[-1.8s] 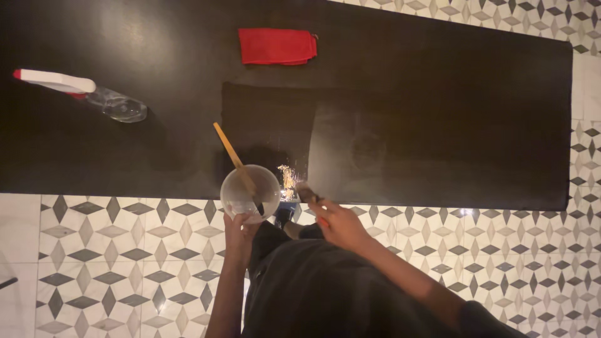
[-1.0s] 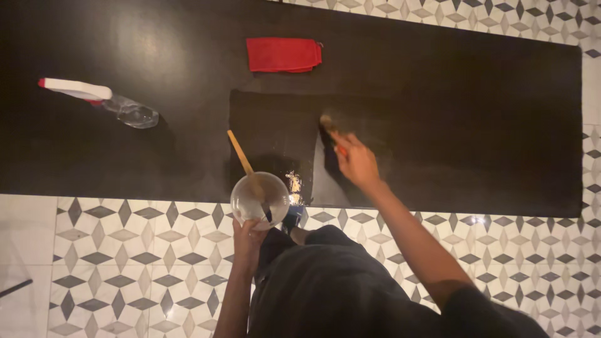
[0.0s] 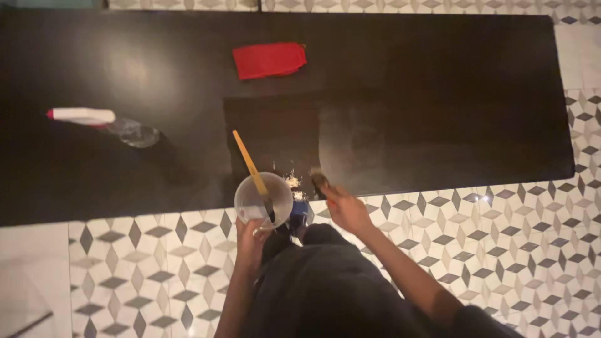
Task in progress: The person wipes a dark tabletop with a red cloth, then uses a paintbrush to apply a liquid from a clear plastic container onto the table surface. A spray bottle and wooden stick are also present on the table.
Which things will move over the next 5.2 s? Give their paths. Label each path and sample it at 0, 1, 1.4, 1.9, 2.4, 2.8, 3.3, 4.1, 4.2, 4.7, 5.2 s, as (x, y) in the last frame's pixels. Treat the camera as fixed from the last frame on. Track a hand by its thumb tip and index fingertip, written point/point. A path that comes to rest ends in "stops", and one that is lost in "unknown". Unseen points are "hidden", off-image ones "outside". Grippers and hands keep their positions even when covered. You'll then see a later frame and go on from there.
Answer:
clear round plastic container: (264, 200) (226, 194) (219, 204) (252, 195) (278, 193) (276, 197) (266, 199) (279, 188) (281, 188) (287, 189) (286, 191)
orange-handled paintbrush: (325, 187) (283, 204) (287, 199) (362, 209) (368, 199) (352, 149) (323, 124) (339, 167) (341, 174) (348, 208) (356, 161)
long wooden-handled brush: (254, 174) (210, 168) (203, 180) (241, 168) (271, 167) (267, 170) (251, 175) (270, 162) (272, 161) (281, 163) (278, 163)
left hand: (258, 219)/(249, 205) (224, 219)/(216, 208) (218, 226)/(212, 218) (247, 217)/(244, 207) (272, 216)/(264, 203) (270, 217)/(261, 204) (267, 219)/(257, 205) (275, 209)/(265, 196) (275, 209)/(267, 196) (281, 208)/(274, 196) (281, 212)/(273, 196)
right hand: (329, 200)/(321, 187) (287, 207)/(281, 200) (294, 201)/(289, 196) (372, 212)/(366, 207) (369, 209)/(367, 196) (355, 160)/(350, 144) (327, 136)/(319, 122) (341, 182)/(334, 167) (343, 189)/(337, 175) (348, 228)/(340, 211) (359, 179)/(355, 159)

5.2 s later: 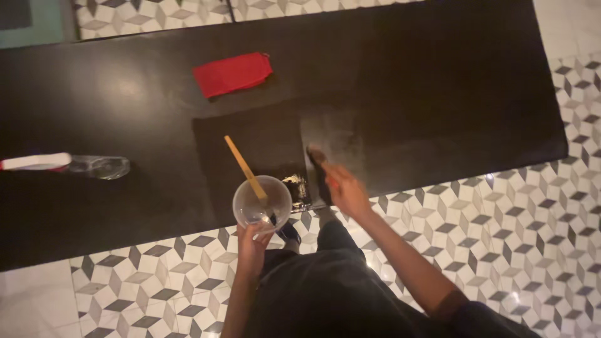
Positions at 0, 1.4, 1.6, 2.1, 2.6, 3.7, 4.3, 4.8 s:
clear round plastic container: (262, 204) (264, 199) (265, 199) (264, 200) (259, 203) (272, 200) stops
orange-handled paintbrush: (324, 164) (319, 193) (319, 202) (332, 194) (312, 124) (331, 209) (333, 192) (330, 189)
long wooden-handled brush: (250, 177) (255, 172) (254, 172) (254, 173) (249, 177) (262, 173) stops
right hand: (330, 182)/(323, 163) (324, 208)/(315, 193) (327, 222)/(317, 206) (337, 208)/(329, 192) (317, 138)/(308, 124) (336, 226)/(329, 211) (338, 209)/(331, 193) (337, 207)/(329, 190)

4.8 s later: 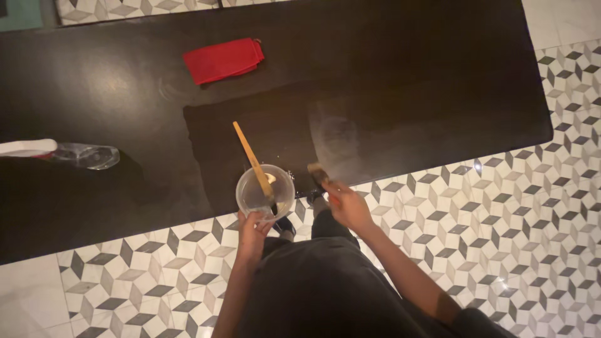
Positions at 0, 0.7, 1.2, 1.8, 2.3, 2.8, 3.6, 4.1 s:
clear round plastic container: (265, 192) (276, 189) (281, 193) (272, 193) (256, 203) (262, 201) (270, 204) (264, 206)
orange-handled paintbrush: (324, 182) (334, 199) (317, 198) (335, 181) (316, 125) (318, 143) (341, 211) (338, 162)
long wooden-handled brush: (255, 165) (277, 160) (285, 163) (271, 162) (250, 174) (256, 173) (267, 175) (260, 177)
left hand: (257, 213)/(250, 202) (268, 209)/(249, 193) (274, 213)/(254, 195) (264, 211)/(251, 197) (251, 223)/(242, 210) (257, 222)/(248, 207) (265, 222)/(254, 207) (258, 226)/(248, 209)
right hand: (330, 199)/(323, 183) (338, 205)/(333, 193) (320, 201)/(317, 192) (353, 185)/(345, 178) (319, 134)/(314, 122) (324, 159)/(317, 144) (345, 226)/(338, 209) (342, 175)/(337, 158)

